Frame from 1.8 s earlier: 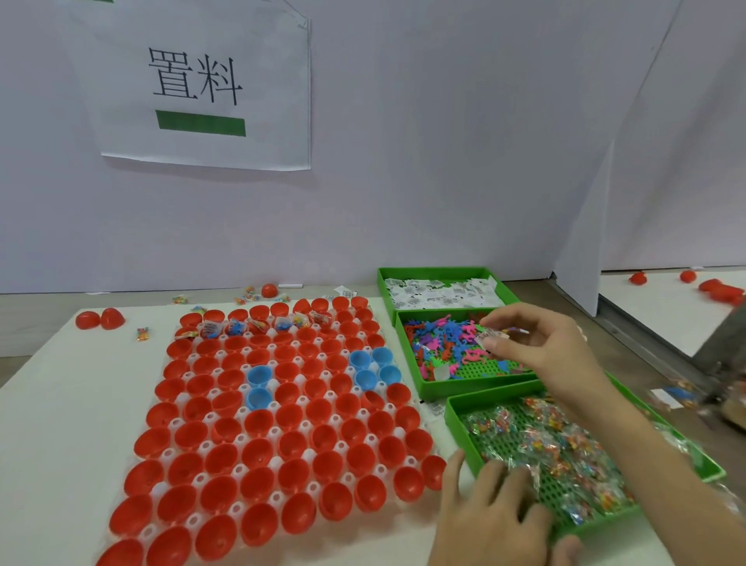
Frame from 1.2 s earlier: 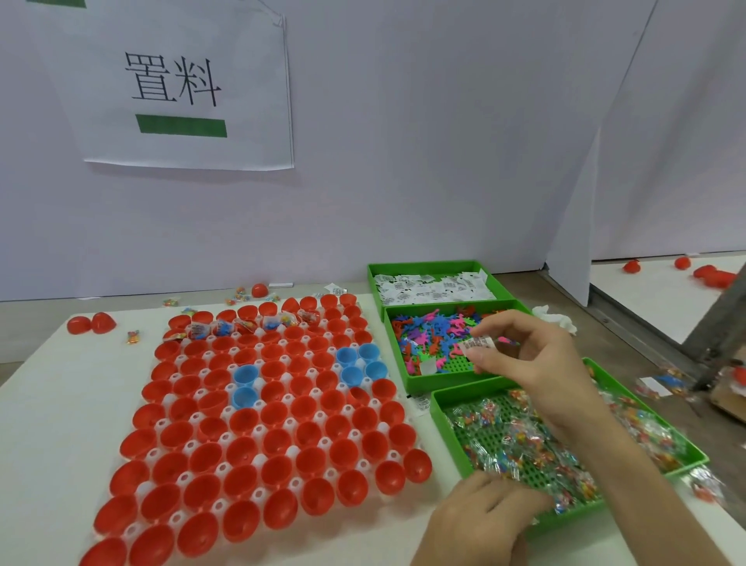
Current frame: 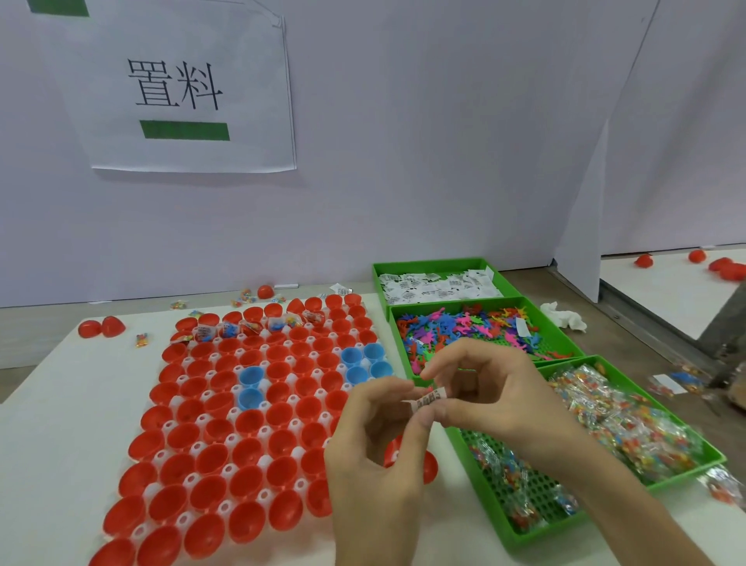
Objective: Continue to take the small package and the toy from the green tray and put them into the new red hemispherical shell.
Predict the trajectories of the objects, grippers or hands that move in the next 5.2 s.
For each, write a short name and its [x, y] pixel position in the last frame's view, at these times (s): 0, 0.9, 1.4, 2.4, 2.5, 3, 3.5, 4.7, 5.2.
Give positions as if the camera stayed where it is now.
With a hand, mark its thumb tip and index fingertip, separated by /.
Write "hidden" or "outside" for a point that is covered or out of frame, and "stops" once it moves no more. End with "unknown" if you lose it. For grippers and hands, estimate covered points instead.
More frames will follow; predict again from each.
small white printed packet: [428, 399] [514, 496] [414, 408] [398, 387] [402, 391] [403, 392] [398, 395] hidden hidden
pink plastic toy: hidden [462, 350] [459, 343] [425, 371] [422, 372] [401, 379] hidden hidden hidden
left hand: [436, 413]/[426, 391] [515, 484]/[511, 442] [444, 466]/[427, 386] [410, 394]/[386, 372] [411, 393]/[387, 374] [403, 398]/[394, 389] [395, 392]/[378, 387] unknown
right hand: [424, 412]/[423, 382] [458, 349]/[464, 349] [456, 340]/[464, 340] [434, 369]/[429, 353] [426, 376]/[424, 358] [405, 397]/[403, 365] [394, 409]/[391, 371] unknown

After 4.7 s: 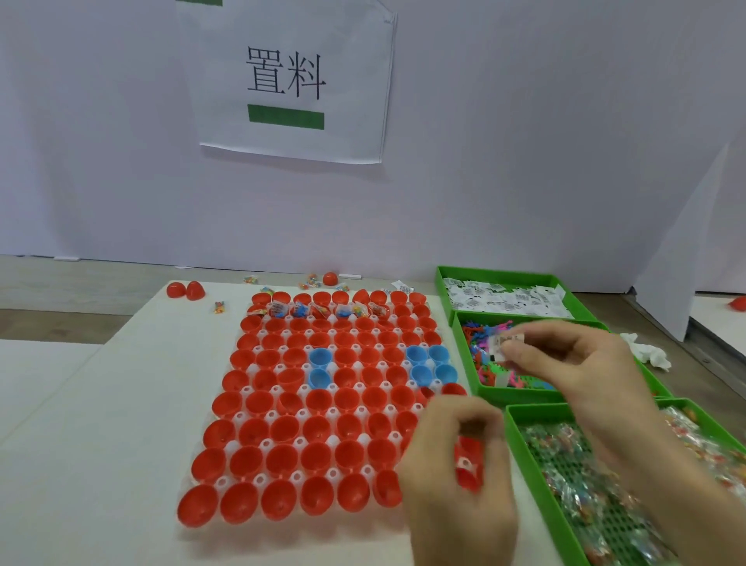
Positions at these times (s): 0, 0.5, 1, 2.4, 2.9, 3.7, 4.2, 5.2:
small white printed packet: hidden hidden hidden hidden hidden hidden [544, 352] [540, 384]

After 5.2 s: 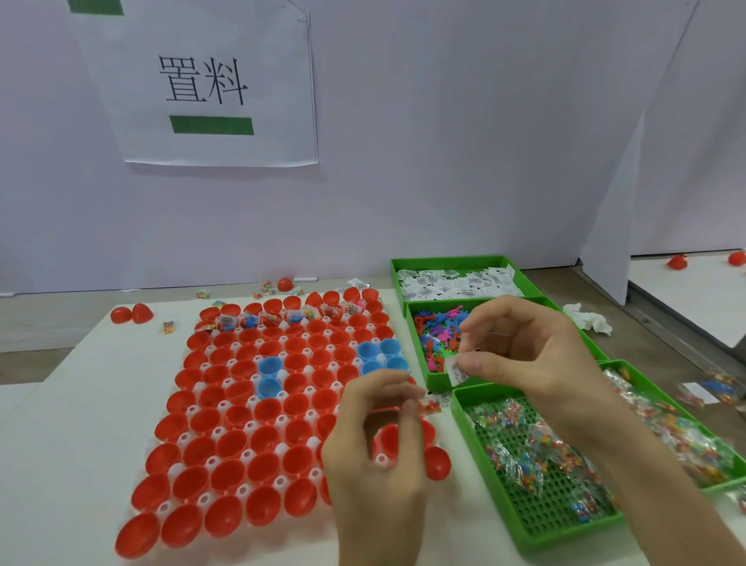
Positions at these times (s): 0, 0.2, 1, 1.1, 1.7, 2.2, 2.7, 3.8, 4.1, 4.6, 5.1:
small white printed packet: [456, 369] [439, 394] [430, 392] [431, 391] [414, 385] [413, 386] [420, 387] stops
left hand: [411, 400]/[414, 375] [411, 395]/[412, 374] [431, 396]/[427, 379] [430, 397]/[426, 381] [412, 386]/[408, 375] [415, 386]/[408, 374] [418, 385]/[412, 373] stops
right hand: [452, 372]/[463, 336] [434, 395]/[438, 364] [450, 336]/[439, 336] [465, 327]/[453, 326] [464, 348]/[455, 339] [451, 357]/[441, 362] [455, 363]/[446, 367] [453, 361]/[438, 360] [464, 357]/[453, 358] [460, 354]/[447, 363] [483, 340]/[475, 333]

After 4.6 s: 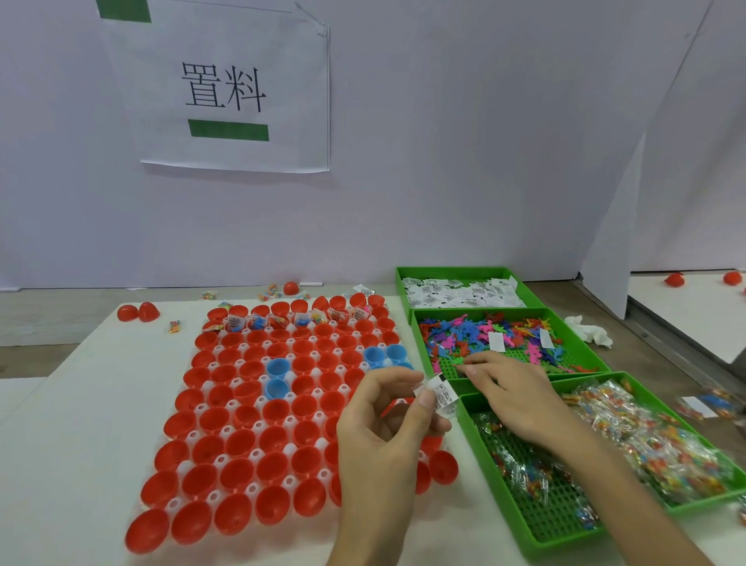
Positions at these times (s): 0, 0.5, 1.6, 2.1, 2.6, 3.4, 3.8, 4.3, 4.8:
red plastic toy: hidden [487, 350] [444, 378] [438, 381] [424, 385] hidden hidden hidden hidden
right hand: [465, 361]/[452, 370] [490, 348]/[481, 341] [453, 371]/[439, 362] [443, 378]/[434, 369] [428, 401]/[424, 368] [441, 395]/[431, 371] unknown

